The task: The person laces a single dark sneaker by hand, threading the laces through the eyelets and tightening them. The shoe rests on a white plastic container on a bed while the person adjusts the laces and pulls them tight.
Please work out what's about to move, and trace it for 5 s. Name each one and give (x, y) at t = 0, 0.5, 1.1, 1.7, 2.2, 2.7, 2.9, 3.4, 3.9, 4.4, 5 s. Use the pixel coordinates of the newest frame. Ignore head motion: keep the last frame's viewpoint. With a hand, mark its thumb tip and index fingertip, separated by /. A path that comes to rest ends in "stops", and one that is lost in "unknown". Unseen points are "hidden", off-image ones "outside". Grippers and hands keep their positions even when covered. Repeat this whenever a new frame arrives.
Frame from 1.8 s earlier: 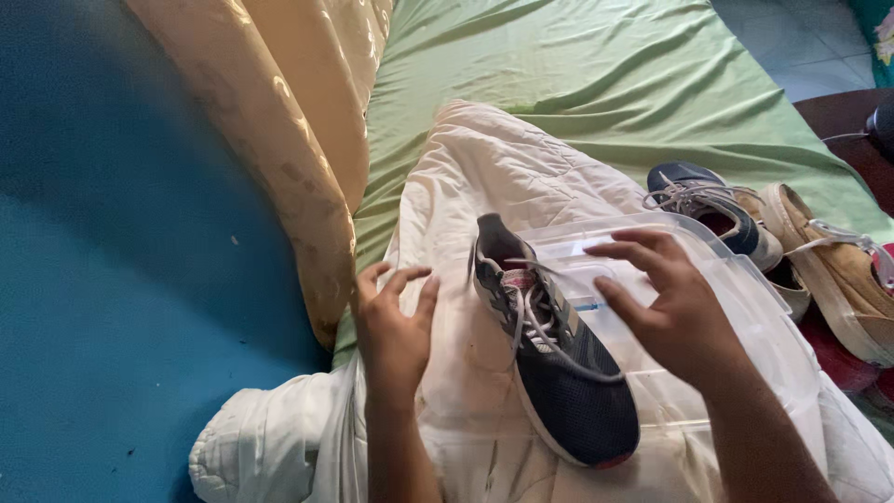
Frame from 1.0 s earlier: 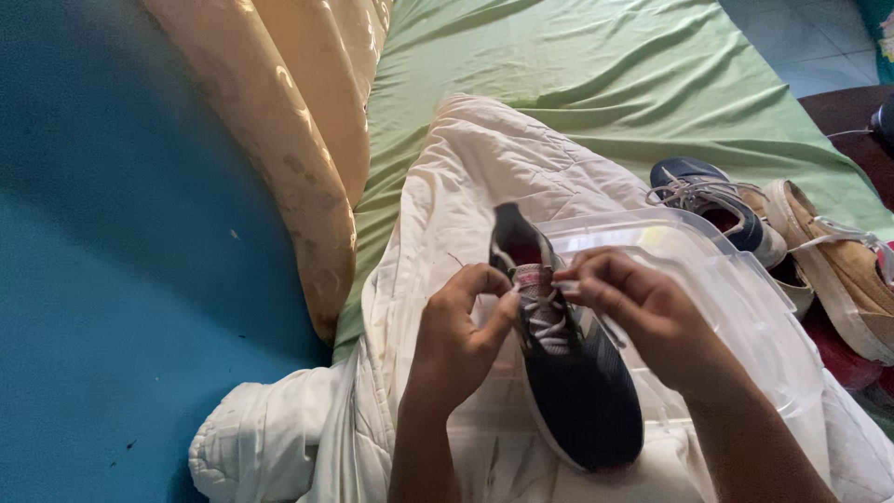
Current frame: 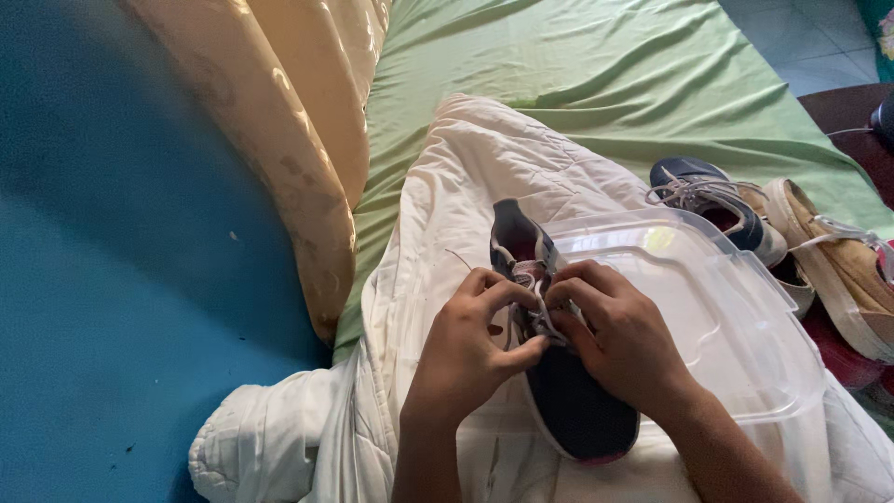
dark navy sneaker with grey stripes: (563, 340) (564, 338) (567, 334) (568, 334) (561, 327) (573, 312) (556, 288) (573, 274) (586, 266) (584, 266) (581, 273)
light grey shoelace: (542, 310) (552, 313) (550, 309) (556, 310) (548, 303) (559, 302) (538, 273) (555, 278) (562, 289) stops
left hand: (546, 346)/(538, 305) (543, 341)/(545, 307) (532, 302)/(542, 289) (539, 316)/(541, 300) (524, 300)/(524, 284) (585, 412)/(536, 244) (538, 385)/(510, 229) (504, 334)/(509, 253) (533, 319)/(532, 247) (549, 307)/(543, 249) (569, 329)/(556, 248)
right hand: (554, 316)/(551, 300) (578, 307)/(566, 291) (567, 332)/(562, 317) (569, 319)/(568, 298) (574, 333)/(558, 291) (556, 245)/(553, 221) (557, 247)/(564, 224) (607, 247)/(608, 237) (608, 273)/(601, 277) (620, 279)/(614, 285) (643, 267)/(617, 276)

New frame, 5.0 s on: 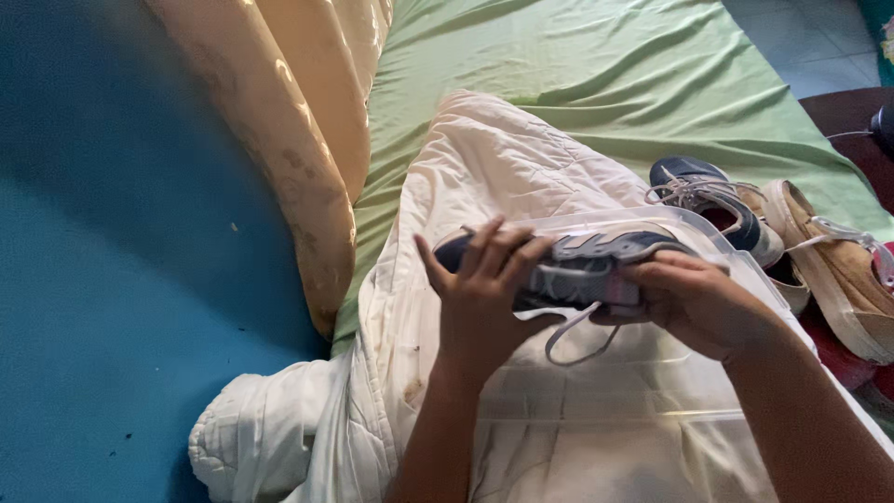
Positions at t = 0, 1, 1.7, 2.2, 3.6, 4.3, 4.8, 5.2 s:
dark navy sneaker with grey stripes: (578, 268) (579, 272) (576, 270) (566, 276) (560, 273) stops
light grey shoelace: (564, 286) (561, 296) (558, 296) (560, 310) (562, 290) (511, 299) (506, 292) (514, 286)
left hand: (565, 323)/(553, 243) (543, 316)/(537, 259) (549, 314)/(535, 260) (570, 314)/(565, 262) (563, 346)/(575, 344) (363, 271)/(351, 254) (254, 290)/(298, 279) (417, 271)/(433, 279)
right hand: (639, 264)/(614, 273) (634, 267)/(614, 276) (600, 301)/(593, 284) (587, 317)/(574, 283) (612, 255)/(585, 273) (609, 255)/(583, 273) (602, 265)/(581, 272) (591, 266)/(623, 226)

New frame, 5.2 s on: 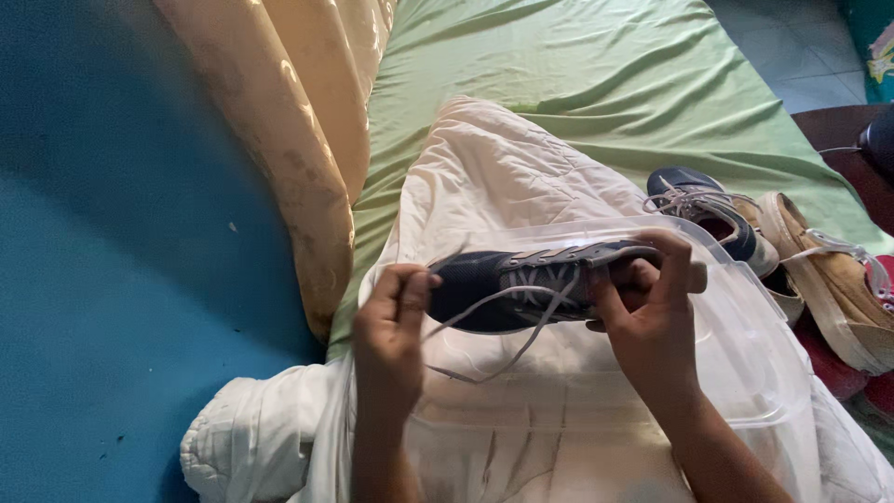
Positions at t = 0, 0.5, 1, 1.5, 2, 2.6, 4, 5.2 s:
dark navy sneaker with grey stripes: (559, 285) (562, 284) (561, 281) (552, 283) (546, 285) (543, 285) (537, 285) (535, 284)
light grey shoelace: (520, 293) (540, 295) (537, 290) (534, 296) (516, 295) (510, 295) (503, 295) (499, 294)
left hand: (422, 276)/(437, 285) (528, 312)/(526, 331) (564, 314)/(548, 311) (567, 306)/(556, 302) (569, 312)/(558, 316) (560, 303)/(550, 309) (561, 306)/(549, 313) (567, 302)/(551, 300)
right hand: (595, 274)/(627, 235) (591, 281)/(591, 252) (597, 281)/(589, 251) (587, 298)/(594, 270) (587, 302)/(589, 278) (584, 295)/(583, 278) (579, 301)/(577, 280) (580, 294)/(570, 276)

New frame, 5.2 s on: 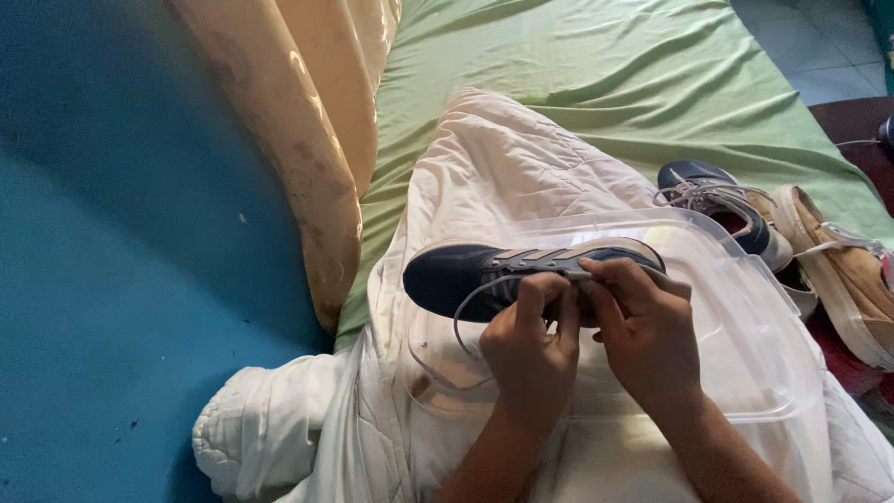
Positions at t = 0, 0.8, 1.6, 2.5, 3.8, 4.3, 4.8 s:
dark navy sneaker with grey stripes: (545, 274) (544, 274) (547, 275) (549, 277) (566, 330) stops
light grey shoelace: (508, 284) (508, 284) (575, 270) (595, 249) (566, 291) (596, 279) (542, 303)
left hand: (577, 292)/(561, 290) (569, 286)/(558, 297) (570, 284)/(562, 271) (575, 288)/(571, 278) (598, 329)/(567, 284) (598, 335)/(564, 291) (595, 331)/(556, 274)
right hand: (590, 284)/(580, 266) (585, 286)/(577, 265) (599, 276)/(592, 254) (621, 214)/(630, 216) (606, 260)/(597, 261) (684, 221)/(687, 227) (597, 286)/(582, 285)

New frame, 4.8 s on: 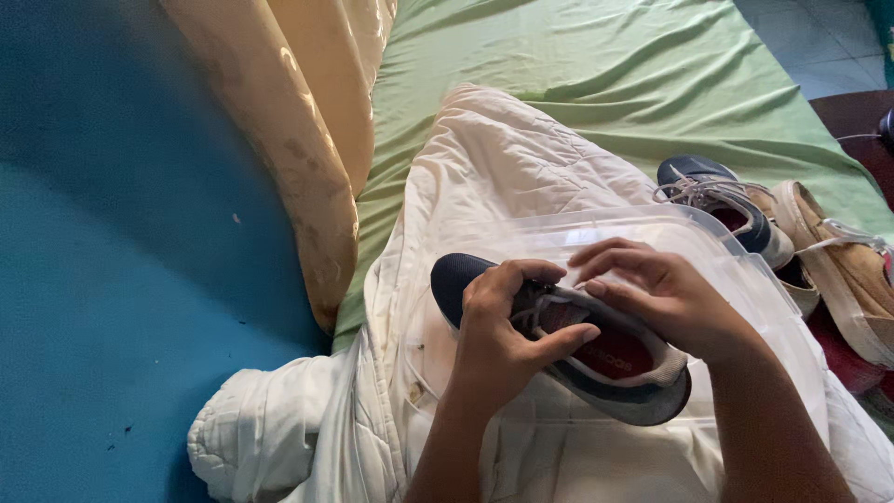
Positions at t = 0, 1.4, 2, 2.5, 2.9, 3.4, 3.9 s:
light grey shoelace: (539, 306) (530, 286) (502, 274) (508, 283) (524, 277) (530, 276) (536, 277)
left hand: (594, 335)/(554, 275) (513, 308)/(511, 301) (255, 294)/(293, 313) (212, 309)/(252, 317) (371, 276)/(390, 278) (466, 274)/(477, 244) (484, 293)/(502, 294)
right hand: (595, 288)/(580, 285) (608, 272)/(602, 270) (611, 267)/(606, 267) (615, 267)/(611, 261) (626, 258)/(623, 250) (622, 264)/(605, 280) (651, 247)/(631, 248)

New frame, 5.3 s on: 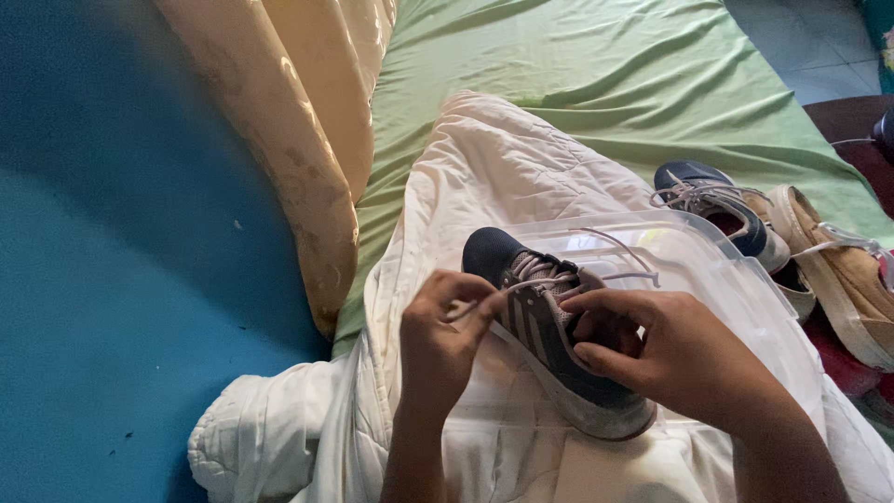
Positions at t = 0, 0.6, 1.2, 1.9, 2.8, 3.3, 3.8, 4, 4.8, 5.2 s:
light grey shoelace: (534, 279) (535, 279) (536, 278) (538, 277) (544, 271) (548, 277) (564, 287) (573, 287) (563, 281) (549, 278)
left hand: (501, 295)/(492, 295) (536, 319)/(530, 312) (533, 318)/(532, 310) (527, 322)/(519, 313) (585, 355)/(552, 287) (584, 358)/(544, 289) (584, 357)/(539, 291) (582, 357)/(539, 289) (584, 355)/(531, 263) (582, 357)/(505, 237)
right hand: (577, 358)/(560, 315) (579, 363)/(551, 303) (575, 363)/(551, 306) (577, 362)/(551, 305) (562, 312)/(563, 288) (570, 312)/(570, 297) (610, 294)/(619, 275) (647, 276)/(653, 261) (730, 261)/(731, 241) (576, 317)/(563, 282)

